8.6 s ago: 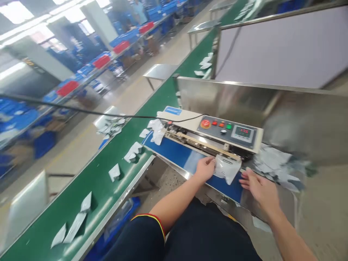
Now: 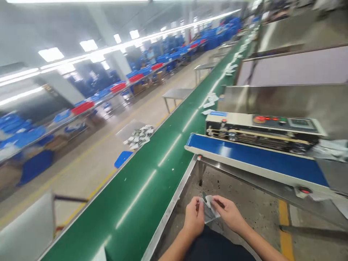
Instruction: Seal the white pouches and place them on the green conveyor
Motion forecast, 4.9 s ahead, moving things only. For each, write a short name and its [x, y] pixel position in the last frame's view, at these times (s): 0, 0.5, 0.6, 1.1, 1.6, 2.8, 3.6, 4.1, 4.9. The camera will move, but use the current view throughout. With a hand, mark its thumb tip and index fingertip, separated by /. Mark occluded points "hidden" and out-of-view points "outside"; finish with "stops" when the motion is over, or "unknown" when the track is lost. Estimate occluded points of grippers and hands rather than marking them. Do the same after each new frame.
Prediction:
white pouch: [210, 208] [281, 168] [302, 165] [343, 146] [303, 133] [256, 99] [256, 99] [256, 99] hidden
white pouch: hidden hidden hidden hidden outside outside [250, 103] stops
white pouch: hidden hidden hidden hidden hidden hidden outside outside [298, 130]
left hand: [203, 201]/[206, 203] [272, 166]/[267, 174] [289, 164]/[284, 172] [308, 149]/[304, 156] [272, 142]/[266, 144] [302, 147]/[300, 156] outside [338, 148]/[323, 157] [291, 144]/[284, 143]
right hand: [209, 200]/[206, 202] [287, 174]/[277, 178] [306, 174]/[294, 179] [334, 155]/[330, 162] [339, 142]/[339, 144] [324, 150]/[320, 157] outside outside/[343, 165] [339, 148]/[333, 154]

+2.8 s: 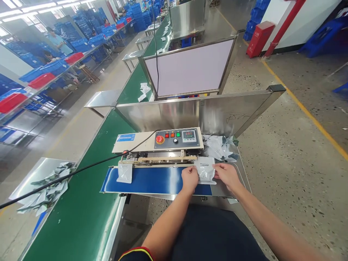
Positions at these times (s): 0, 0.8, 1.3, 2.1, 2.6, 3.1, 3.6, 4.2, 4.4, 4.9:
white pouch: [206, 169] [113, 164] [113, 164] [113, 164] [113, 164] hidden hidden hidden hidden hidden
white pouch: hidden [227, 165] [215, 176] [177, 169] [111, 169] [111, 169] [111, 169] [111, 169] [111, 169] hidden
white pouch: hidden hidden hidden [208, 151] [222, 167] [204, 169] [175, 170] [116, 164] stops
white pouch: hidden hidden hidden hidden hidden hidden [223, 153] [222, 173] [217, 173] [194, 171]
left hand: [198, 164]/[198, 173] [220, 166]/[220, 161] [210, 171]/[209, 174] [184, 174]/[182, 170] [217, 168]/[221, 168] [200, 163]/[201, 171] [181, 175]/[180, 170] [217, 168]/[222, 173] [210, 166]/[213, 177] [186, 163]/[189, 168]
right hand: [210, 164]/[210, 168] [225, 161]/[228, 165] [220, 173]/[220, 178] [218, 158]/[217, 162] [229, 161]/[232, 171] [213, 165]/[212, 170] [230, 157]/[234, 152] [229, 167]/[227, 162] [224, 167]/[223, 170] [212, 153]/[212, 155]

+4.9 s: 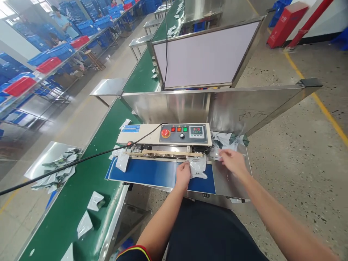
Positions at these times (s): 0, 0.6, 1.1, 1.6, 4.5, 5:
white pouch: [197, 167] [164, 164] [164, 164] [164, 164] hidden hidden
white pouch: hidden [226, 153] [227, 198] [221, 187] [196, 150] [196, 150]
left hand: [190, 159]/[192, 164] [224, 165]/[222, 156] [228, 177]/[233, 175] [216, 188]/[222, 186] unknown
right hand: [218, 151]/[217, 152] [235, 153]/[237, 156] [238, 167]/[230, 172] [232, 191]/[226, 191] [184, 187]/[190, 185] [117, 159]/[121, 157]

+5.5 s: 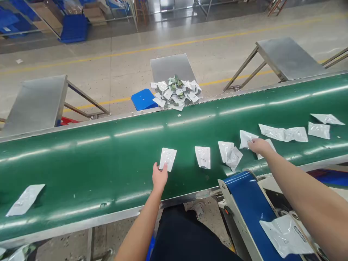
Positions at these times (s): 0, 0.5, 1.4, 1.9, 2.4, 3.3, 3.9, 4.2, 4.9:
white pouch: [167, 159] [209, 154] [255, 238] outside outside outside outside outside outside
white pouch: [203, 157] [212, 159] outside outside outside outside outside outside outside
bunch of white pouches: [249, 140] [226, 147] outside outside outside stops
left hand: [166, 164]/[162, 163] [212, 157]/[211, 159] [256, 247]/[244, 240] unknown
right hand: [248, 140]/[249, 145] [226, 151]/[229, 151] outside outside outside outside outside unknown

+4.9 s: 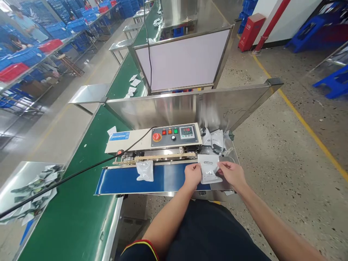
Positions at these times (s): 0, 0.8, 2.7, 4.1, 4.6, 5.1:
white pouch: [209, 168] [166, 170] [166, 170] hidden hidden hidden
white pouch: hidden [219, 159] [93, 171] stops
white pouch: hidden hidden [215, 151] [216, 170] [186, 170] [159, 171]
left hand: [201, 162]/[201, 171] [212, 169]/[209, 161] [212, 165]/[209, 158] [206, 161]/[209, 167] [176, 164]/[175, 164] [208, 167]/[205, 157]
right hand: [216, 162]/[216, 166] [224, 152]/[227, 158] [219, 147]/[221, 151] [220, 165]/[222, 169] unknown

